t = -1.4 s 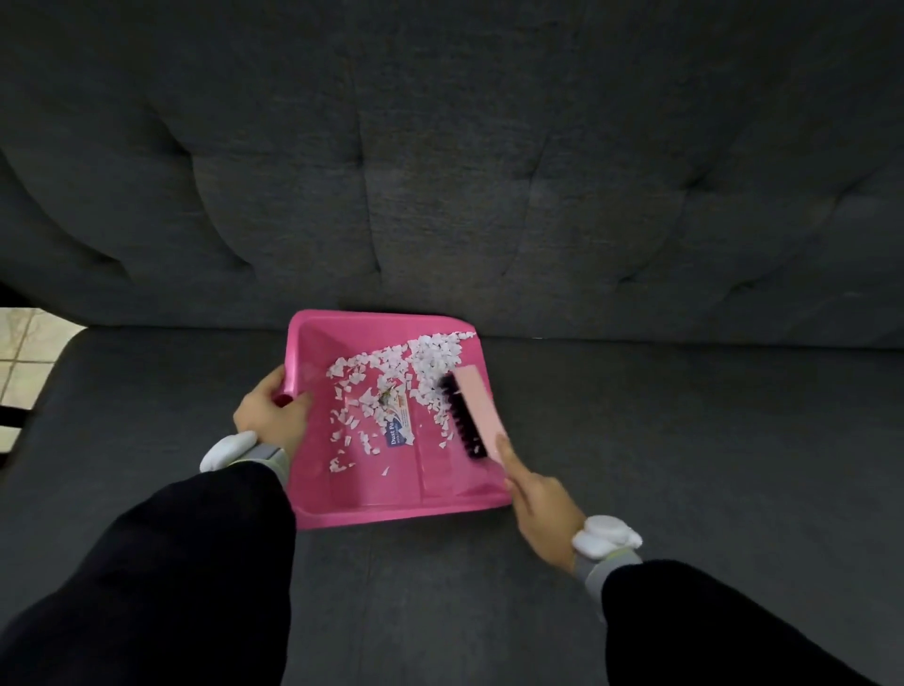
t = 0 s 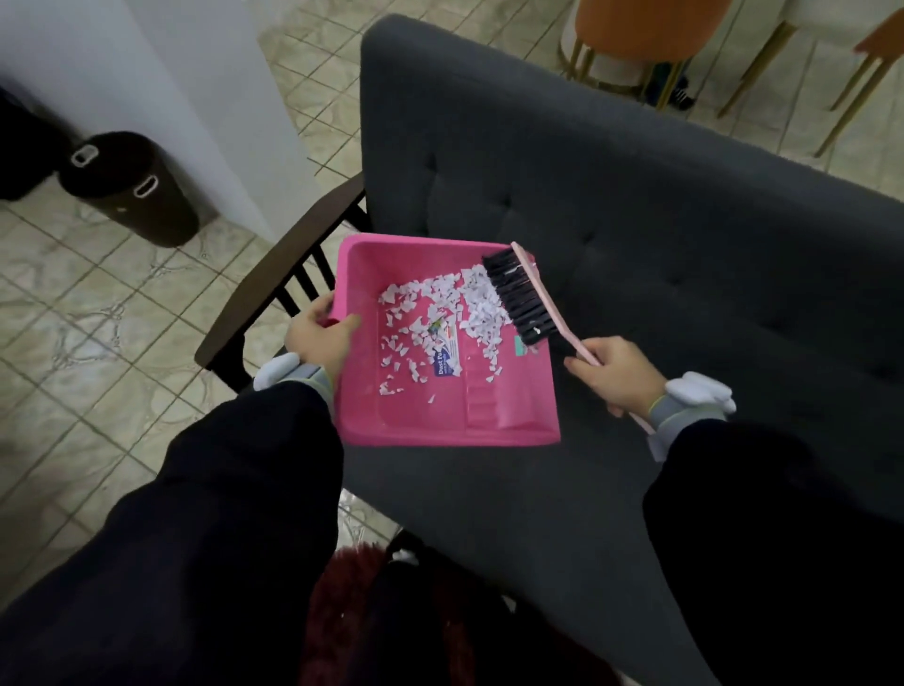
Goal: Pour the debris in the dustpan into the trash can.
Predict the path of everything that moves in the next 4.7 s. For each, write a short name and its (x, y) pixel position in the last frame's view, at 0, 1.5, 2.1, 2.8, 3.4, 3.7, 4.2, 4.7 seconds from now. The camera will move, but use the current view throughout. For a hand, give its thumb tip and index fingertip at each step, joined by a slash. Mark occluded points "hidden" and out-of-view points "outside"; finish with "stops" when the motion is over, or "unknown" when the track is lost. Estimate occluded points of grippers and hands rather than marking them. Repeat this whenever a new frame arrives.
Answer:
pink plastic dustpan: (442, 344) outside outside outside outside outside (11, 132) (24, 128)
pink hand brush with black bristles: (534, 303) outside outside outside outside outside (58, 90) (70, 94)
white paper scraps: (449, 314) outside outside outside outside outside (11, 112) (23, 111)
left hand: (359, 314)/(343, 287) outside outside outside outside outside outside outside
right hand: (569, 361)/(584, 377) outside outside outside outside outside (87, 116)/(85, 114) (106, 119)/(102, 119)

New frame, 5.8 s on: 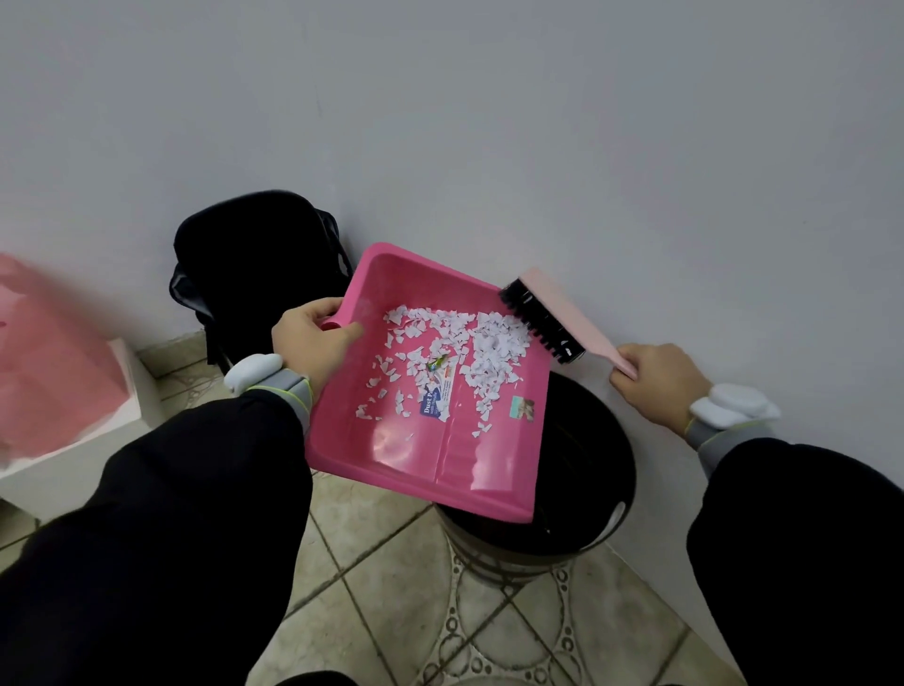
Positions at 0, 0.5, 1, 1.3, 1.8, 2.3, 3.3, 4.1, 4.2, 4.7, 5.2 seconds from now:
pink plastic dustpan: (432, 382) (445, 377) (460, 379) (463, 378) (469, 382) (483, 382) (484, 384) (487, 381) (490, 384) (481, 370) (474, 370)
pink hand brush with black bristles: (557, 320) (548, 340) (534, 402) (548, 392) (534, 350) (488, 396) (473, 367) (465, 440) (487, 449) (500, 461) (539, 457)
white paper scraps: (459, 354) (469, 353) (479, 410) (473, 426) (474, 428) (471, 441) (522, 530) stops
left hand: (362, 327)/(359, 296) (386, 314)/(388, 284) (402, 314)/(403, 283) (404, 310)/(406, 282) (418, 307)/(423, 281) (432, 310)/(441, 281) (431, 320)/(439, 290) (436, 326)/(444, 297) (439, 328)/(447, 299) (427, 316)/(434, 286) (418, 318)/(422, 288)
right hand: (615, 372)/(620, 384) (609, 374)/(621, 371) (599, 428)/(605, 414) (610, 422)/(619, 412) (588, 382)/(597, 372) (549, 409)/(553, 400) (518, 386)/(533, 375) (512, 439)/(521, 417) (533, 439)/(539, 419) (546, 460)/(548, 439) (594, 470)/(603, 452)

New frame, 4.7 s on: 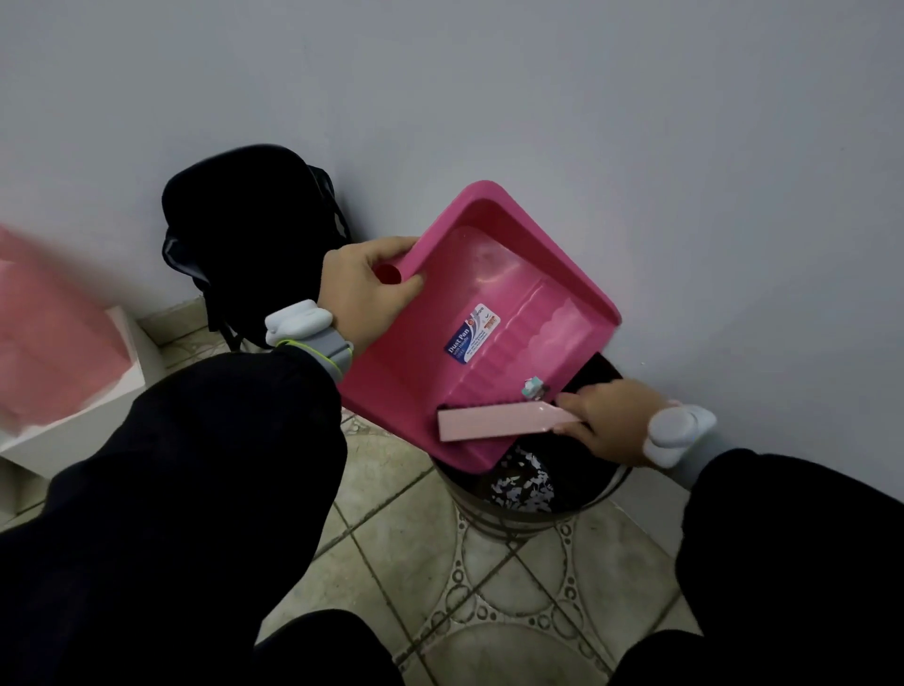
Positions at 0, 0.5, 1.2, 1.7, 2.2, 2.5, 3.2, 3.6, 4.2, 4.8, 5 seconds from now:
pink plastic dustpan: (477, 327) (471, 327) (473, 331) (456, 320) (439, 314) (438, 313) (462, 329) (478, 335) (456, 322) (488, 122) (769, 255)
pink hand brush with black bristles: (500, 420) (540, 416) (599, 339) (671, 297) (632, 337) (606, 379) (561, 321) (458, 378) (525, 324) (559, 113) (825, 153)
left hand: (419, 271)/(426, 238) (410, 273)/(413, 240) (401, 273)/(402, 249) (374, 263)/(368, 252) (353, 262)/(343, 252) (352, 259)/(343, 250) (383, 271)/(376, 260) (398, 282)/(395, 269) (357, 278)/(352, 269) (167, 67)/outside (262, 230)/(146, 97)
right hand: (547, 418)/(549, 397) (595, 427)/(606, 409) (646, 392)/(658, 393) (693, 363)/(697, 391) (653, 387)/(659, 428) (647, 425)/(665, 468) (603, 365)/(634, 376) (506, 385)/(517, 370) (581, 358)/(606, 380) (742, 172)/(732, 229) outside

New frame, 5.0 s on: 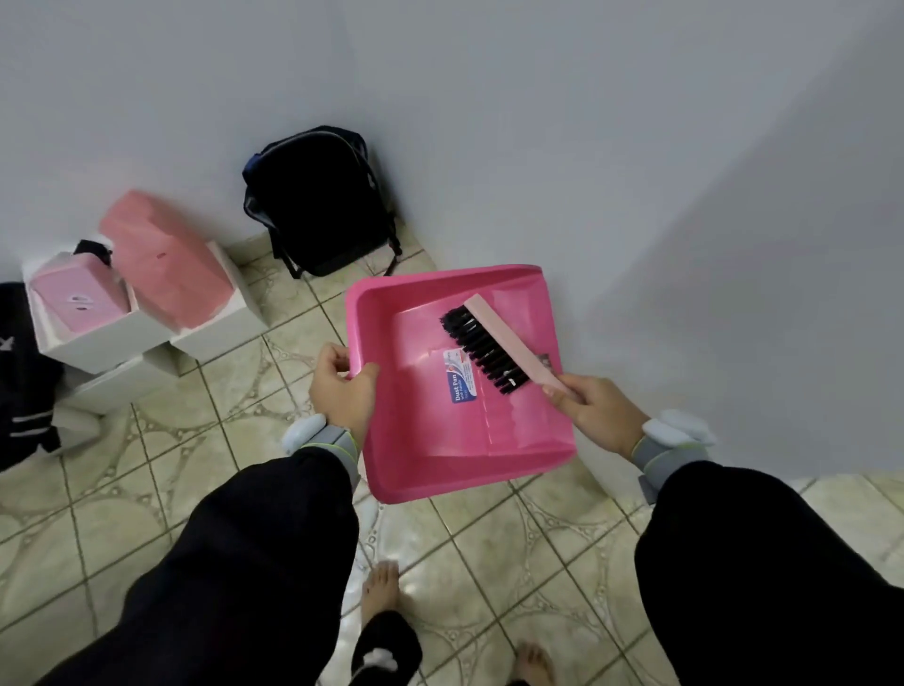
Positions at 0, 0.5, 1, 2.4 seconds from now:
pink plastic dustpan: (460, 380) (524, 532) (511, 498) (514, 466)
pink hand brush with black bristles: (499, 347) (548, 466) (550, 480) (531, 438)
left hand: (367, 364)/(358, 365) (446, 525)/(440, 524) (479, 504)/(476, 504) (468, 442)/(462, 446)
right hand: (540, 387)/(536, 399) (573, 494)/(589, 516) (571, 503)/(575, 502) (549, 465)/(555, 449)

